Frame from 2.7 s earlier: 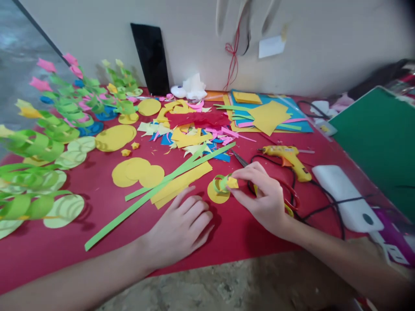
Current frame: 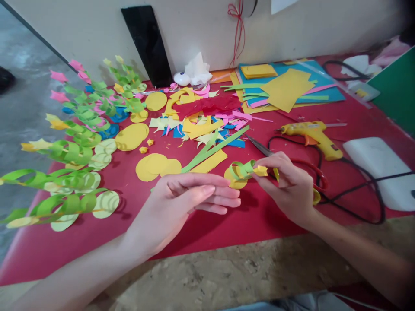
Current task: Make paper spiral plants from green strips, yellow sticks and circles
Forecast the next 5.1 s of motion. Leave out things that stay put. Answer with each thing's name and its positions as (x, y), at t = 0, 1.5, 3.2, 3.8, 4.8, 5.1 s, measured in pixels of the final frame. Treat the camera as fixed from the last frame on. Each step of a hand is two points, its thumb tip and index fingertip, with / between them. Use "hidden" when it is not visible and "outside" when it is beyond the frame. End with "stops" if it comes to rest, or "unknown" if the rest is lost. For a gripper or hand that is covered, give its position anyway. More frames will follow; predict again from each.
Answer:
green spiral paper plant with yellow star and base: (243, 172) (242, 171) (248, 169) (249, 165) (268, 166) (267, 164)
left hand: (212, 188)/(232, 184) (185, 157)/(180, 163) unknown
right hand: (257, 175)/(257, 170) (256, 175)/(256, 169) (259, 173)/(260, 168) (262, 163)/(263, 156) (294, 142)/(295, 122) (295, 140)/(297, 121)

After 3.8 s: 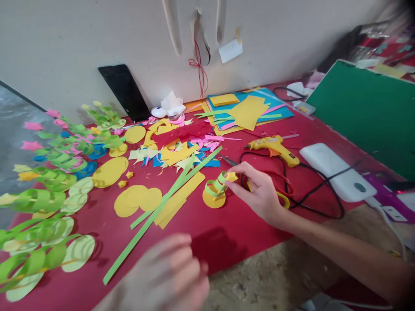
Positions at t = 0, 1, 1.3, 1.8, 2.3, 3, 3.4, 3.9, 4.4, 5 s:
green spiral paper plant with yellow star and base: (218, 187) (216, 193) (216, 191) (215, 189) (214, 186) (213, 187) (213, 185) (201, 186) (200, 186) (200, 183)
right hand: (228, 183)/(229, 177) (228, 173)/(228, 157) (229, 171)/(229, 156) (230, 171)/(230, 158) (229, 169)/(230, 156) (227, 169)/(228, 159) (227, 166)/(226, 155) (207, 186)/(205, 185) (206, 188)/(202, 181) (215, 190)/(198, 166)

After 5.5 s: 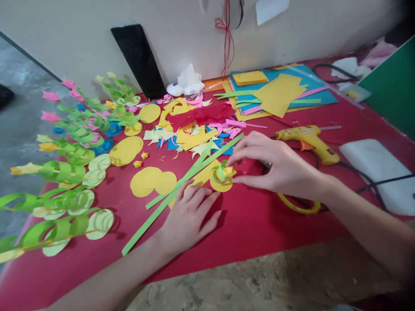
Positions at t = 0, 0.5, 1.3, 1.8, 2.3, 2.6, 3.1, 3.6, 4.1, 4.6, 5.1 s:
green spiral paper plant with yellow star and base: (223, 175) (241, 178) (248, 180) (246, 179) (245, 182) (251, 150) (142, 95) (137, 100) (117, 94) (129, 76) (172, 148)
left hand: (218, 212)/(220, 195) (216, 210)/(221, 198) (214, 208)/(222, 197) (214, 209)/(222, 197) (214, 210)/(223, 199) (218, 216)/(223, 209) (219, 219)/(218, 212) (221, 214)/(219, 208) (220, 206)/(216, 209) (218, 204)/(216, 208) (173, 171)/(168, 164)
right hand: (235, 178)/(229, 167) (254, 178)/(250, 176) (277, 182)/(275, 167) (266, 186)/(261, 174) (262, 185)/(257, 185) (266, 158)/(266, 155) (133, 79)/(141, 80) (121, 81)/(125, 79) (108, 80)/(113, 79) (116, 64)/(123, 65) (166, 134)/(178, 134)

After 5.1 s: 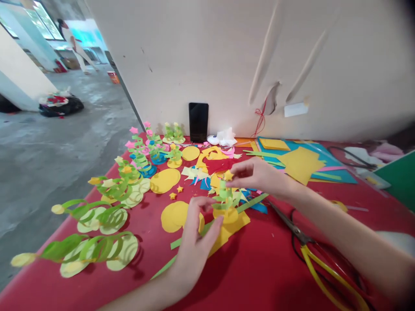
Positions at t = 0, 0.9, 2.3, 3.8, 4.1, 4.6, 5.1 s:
green spiral paper plant with yellow star and base: (226, 198) (229, 212) (233, 221) (233, 223) stops
yellow paper circle: (190, 153) (190, 153) (190, 153) (190, 153) (190, 153) (190, 153) (205, 155)
short green paper strip offcuts: hidden hidden hidden (178, 133) (198, 132) (229, 155) (229, 155)
left hand: (218, 217)/(216, 209) (227, 220)/(225, 222) (230, 233)/(228, 230) stops
right hand: (226, 186)/(232, 186) (229, 201)/(222, 194) (174, 152)/(172, 148) (184, 138)/(184, 135) (201, 139)/(202, 138) (215, 149)/(214, 147) (203, 148)/(203, 145)

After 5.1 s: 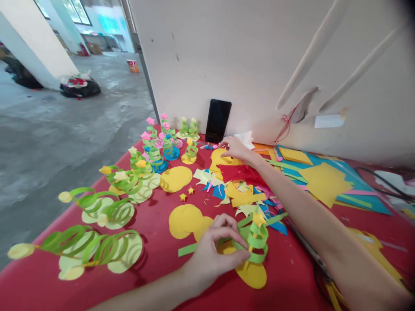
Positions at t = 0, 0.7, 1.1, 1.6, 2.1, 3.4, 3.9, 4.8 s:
green spiral paper plant with yellow star and base: (255, 245) (256, 244) (255, 244) (254, 243) (252, 235) (270, 256) (268, 222) (242, 154)
yellow paper circle: (220, 156) (244, 166) (251, 176) (252, 179) (267, 205) (244, 222) stops
left hand: (252, 257)/(250, 253) (251, 254)/(248, 252) (251, 252)/(249, 253) (251, 251)/(247, 253) (248, 242)/(244, 245) (256, 264)/(259, 264) (233, 222)/(235, 213) (233, 224)/(234, 233)
right hand: (219, 149)/(218, 145) (240, 156)/(235, 155) (247, 165)/(241, 166) (250, 175)/(246, 174) (268, 201)/(259, 196) (284, 251)/(282, 242) (282, 223)/(286, 216) (230, 140)/(228, 141)

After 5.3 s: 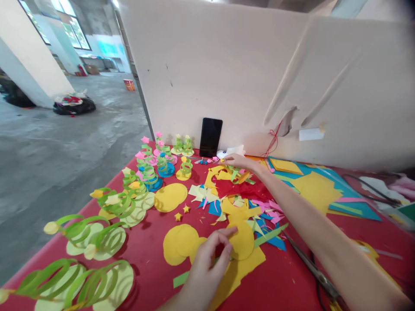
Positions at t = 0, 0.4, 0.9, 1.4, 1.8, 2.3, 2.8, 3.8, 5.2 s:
green spiral paper plant with yellow star and base: (235, 172) (244, 173) (216, 165) (212, 163) (210, 165) (210, 165) (211, 164) (212, 166) (188, 151)
right hand: (222, 163)/(220, 162) (231, 166)/(230, 164) (206, 161)/(205, 159) (201, 161)/(201, 158) (200, 162)/(200, 160) (198, 161)/(197, 160) (200, 159)/(200, 157) (202, 158)/(202, 157) (184, 147)/(185, 143)

